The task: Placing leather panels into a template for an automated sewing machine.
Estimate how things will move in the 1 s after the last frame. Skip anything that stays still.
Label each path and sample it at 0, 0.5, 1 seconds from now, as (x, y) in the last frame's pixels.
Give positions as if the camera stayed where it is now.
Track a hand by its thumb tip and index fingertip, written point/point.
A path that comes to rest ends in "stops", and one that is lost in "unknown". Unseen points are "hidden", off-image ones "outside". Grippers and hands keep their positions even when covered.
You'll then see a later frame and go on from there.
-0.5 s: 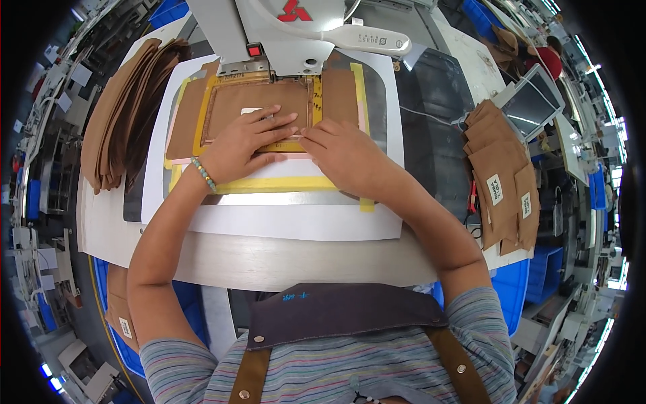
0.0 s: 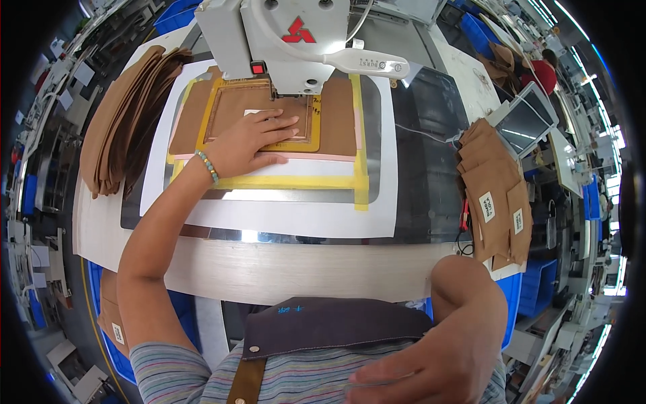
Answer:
yellow-taped sewing template with brown leather panel: (268, 133) (273, 117) (274, 112)
left hand: (279, 163)/(289, 132) (288, 133)/(297, 110) (253, 111)/(261, 94)
right hand: outside outside (336, 264)/(324, 255)

